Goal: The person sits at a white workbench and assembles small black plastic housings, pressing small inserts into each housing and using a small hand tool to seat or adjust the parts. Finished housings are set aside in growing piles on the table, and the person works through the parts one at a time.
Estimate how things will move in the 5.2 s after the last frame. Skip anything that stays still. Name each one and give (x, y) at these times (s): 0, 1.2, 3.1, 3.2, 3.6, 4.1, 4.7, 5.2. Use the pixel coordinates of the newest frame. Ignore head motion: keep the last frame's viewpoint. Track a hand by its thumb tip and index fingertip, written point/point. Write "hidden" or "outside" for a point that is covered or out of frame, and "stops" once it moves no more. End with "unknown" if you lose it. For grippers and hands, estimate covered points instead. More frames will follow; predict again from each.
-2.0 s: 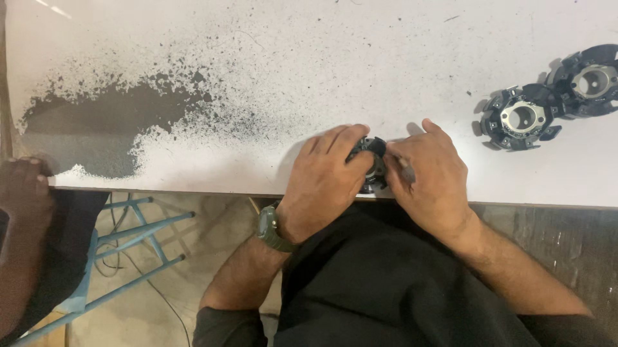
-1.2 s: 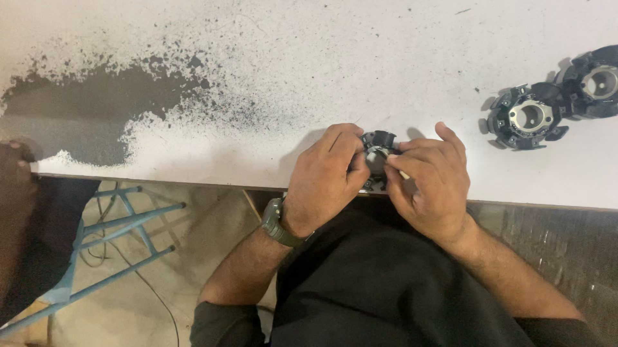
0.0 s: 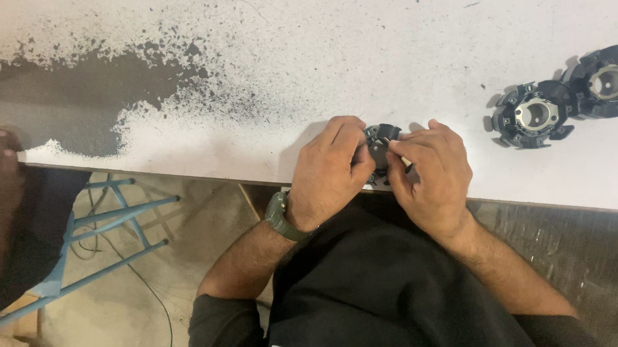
small cream-handled knife: (402, 159) (598, 158) hidden hidden (559, 132) (497, 144) (452, 155) (388, 141)
round black stator with metal hub: (381, 153) (395, 146) hidden hidden hidden hidden hidden hidden
small black coil housing: hidden hidden hidden hidden hidden (379, 126) (380, 137) (375, 170)
left hand: (364, 147)/(360, 140) (424, 173)/(415, 93) (539, 75)/(561, 16) (438, 8)/outside outside (399, 136)/(402, 97) (383, 148)/(376, 126) (358, 173)/(374, 163)
right hand: (391, 152)/(396, 144) (584, 167)/(617, 167) unknown

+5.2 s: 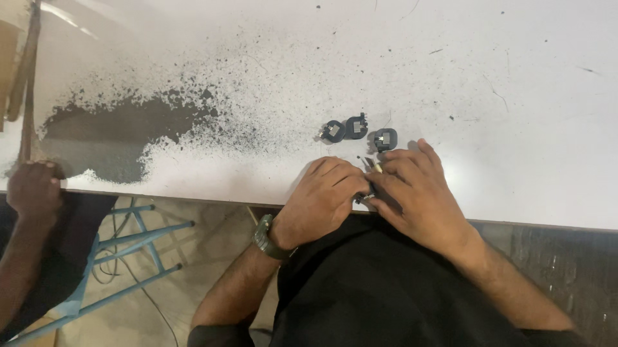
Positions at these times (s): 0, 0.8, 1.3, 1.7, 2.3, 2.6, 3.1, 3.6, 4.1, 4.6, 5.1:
small cream-handled knife: (376, 167) (396, 213) (397, 215) (398, 217) (390, 209) (412, 171) (395, 177) (394, 180) (388, 179) (399, 174) (396, 211)
small black coil housing: (364, 193) (380, 190) (382, 192) (379, 190) (381, 191) (380, 188) (376, 192) (374, 192) (374, 194) (380, 189) (384, 189)
left hand: (349, 196)/(363, 187) (370, 205)/(368, 195) (373, 207)/(374, 203) (370, 203)/(368, 195) (367, 204)/(367, 195) (367, 202)/(362, 179) (361, 197)/(356, 187) (360, 196)/(357, 194) (365, 196)/(367, 191) (359, 195)/(356, 188) (369, 192)/(365, 187)
right hand: (371, 206)/(370, 176) (395, 215)/(400, 208) (390, 213)/(393, 208) (390, 213)/(394, 211) (390, 210)/(386, 209) (396, 205)/(397, 185) (381, 208)/(387, 188) (378, 208)/(387, 190) (376, 212)/(383, 189) (386, 208)/(393, 184) (391, 214)/(400, 207)

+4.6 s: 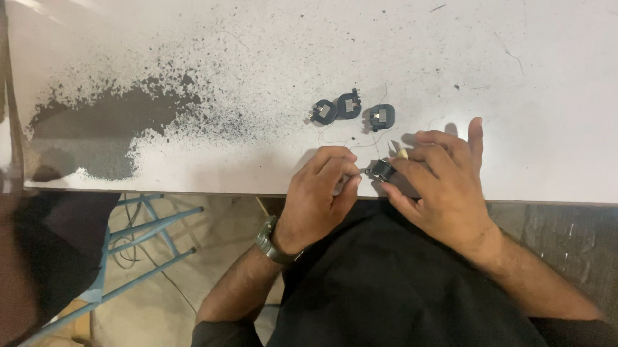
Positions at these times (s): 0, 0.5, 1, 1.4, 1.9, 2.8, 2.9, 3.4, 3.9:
small cream-handled knife: (401, 152) (398, 193) (396, 197) (391, 199) (395, 197) (402, 198) (402, 198) (409, 194) (411, 188)
small black coil housing: (380, 171) (384, 170) (383, 172) (381, 174) (382, 172) (385, 171) (386, 171) (387, 170) (398, 165)
left hand: (357, 178)/(354, 171) (368, 175)/(364, 170) (367, 182)/(362, 178) (364, 183)/(361, 181) (364, 183)/(361, 181) (370, 185)/(365, 183) (371, 186)/(365, 184) (372, 186)/(366, 185) (379, 181)/(371, 174)
right hand: (388, 189)/(395, 163) (393, 196)/(401, 189) (391, 197)/(395, 193) (386, 200)/(390, 196) (389, 198)/(395, 193) (399, 198)/(403, 196) (398, 198)/(402, 195) (403, 196)/(408, 190) (412, 188)/(417, 186)

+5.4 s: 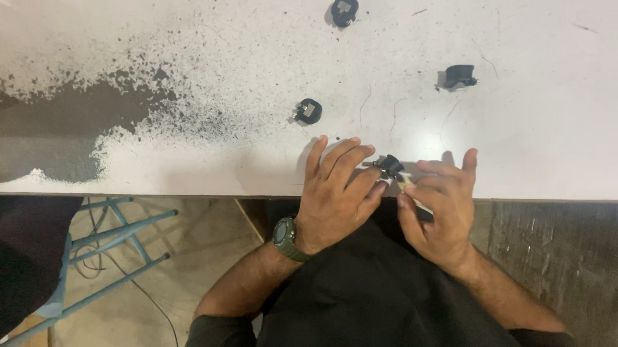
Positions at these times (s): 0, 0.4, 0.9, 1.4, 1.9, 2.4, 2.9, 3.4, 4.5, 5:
small cream-handled knife: (406, 183) (409, 199) (403, 202) (400, 198) (418, 166) (400, 157) (398, 160) (416, 162) (424, 150) (392, 150)
small black coil housing: (388, 167) (391, 168) (387, 169) (388, 170) (387, 167) (382, 171) (380, 175) (385, 173) (537, 33) (537, 33)
small black coil housing: (308, 111) (308, 111) (308, 111) (308, 111) (308, 111) (308, 111) (308, 111) (308, 111) (314, 106) (379, 169)
left hand: (380, 186)/(374, 177) (377, 184)/(378, 177) (374, 183)/(375, 177) (375, 182)/(375, 178) (372, 183)/(371, 159) (357, 178)/(359, 174) (366, 176)/(364, 170) (368, 180)/(361, 178) (319, 114)/(296, 90) (367, 183)/(368, 175)
right hand: (402, 190)/(409, 185) (399, 193)/(403, 187) (394, 194)/(399, 190) (395, 195)/(399, 195) (406, 185)/(405, 171) (381, 186)/(395, 167) (380, 189)/(391, 171) (397, 187)/(407, 174) (434, 159)/(433, 159) (383, 189)/(384, 158)

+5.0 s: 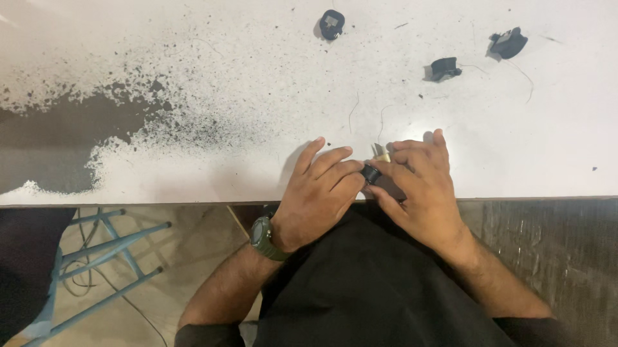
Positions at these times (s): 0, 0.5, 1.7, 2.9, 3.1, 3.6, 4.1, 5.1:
small cream-handled knife: (381, 154) (406, 156) (393, 205) (394, 155) (391, 159) (391, 161) (392, 163) (394, 206)
left hand: (359, 187)/(359, 179) (367, 202)/(357, 183) (364, 188)/(362, 184) (352, 181)/(352, 165) (353, 184)/(352, 175) (355, 187)/(353, 179) (357, 181)/(354, 175) (361, 190)/(358, 184)
right hand: (375, 192)/(374, 163) (389, 191)/(394, 172) (385, 198)/(390, 196) (377, 188)/(383, 165) (376, 190)/(382, 169) (374, 191)/(382, 172) (374, 194)/(380, 174) (385, 199)/(392, 197)

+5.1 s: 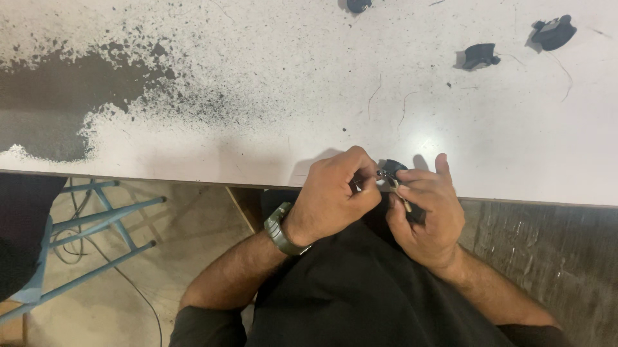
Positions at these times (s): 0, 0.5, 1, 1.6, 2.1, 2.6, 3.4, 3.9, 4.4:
small cream-handled knife: (404, 200) (402, 199) (401, 200) (438, 119) (426, 131) (399, 133) (429, 172) (411, 199) (407, 200)
small black coil housing: (391, 173) (392, 172) (392, 172) outside outside outside outside hidden hidden
small black coil housing: (358, 5) (358, 5) (358, 5) (358, 5) (376, 58) (400, 160) (400, 161) stops
left hand: (372, 181)/(369, 175) (376, 178)/(375, 172) (374, 177)/(374, 170) (329, 63)/(308, 1) (373, 79)/(367, 61) (372, 168)/(401, 143) (383, 184)/(378, 169) (377, 177)/(380, 171) (378, 176)/(378, 169)
right hand: (395, 192)/(403, 191) (394, 194)/(402, 191) (395, 196)/(400, 194) (432, 121)/(435, 105) (412, 158)/(410, 141) (385, 176)/(394, 141) (408, 181)/(422, 173) (398, 189)/(404, 183) (396, 190)/(402, 184)

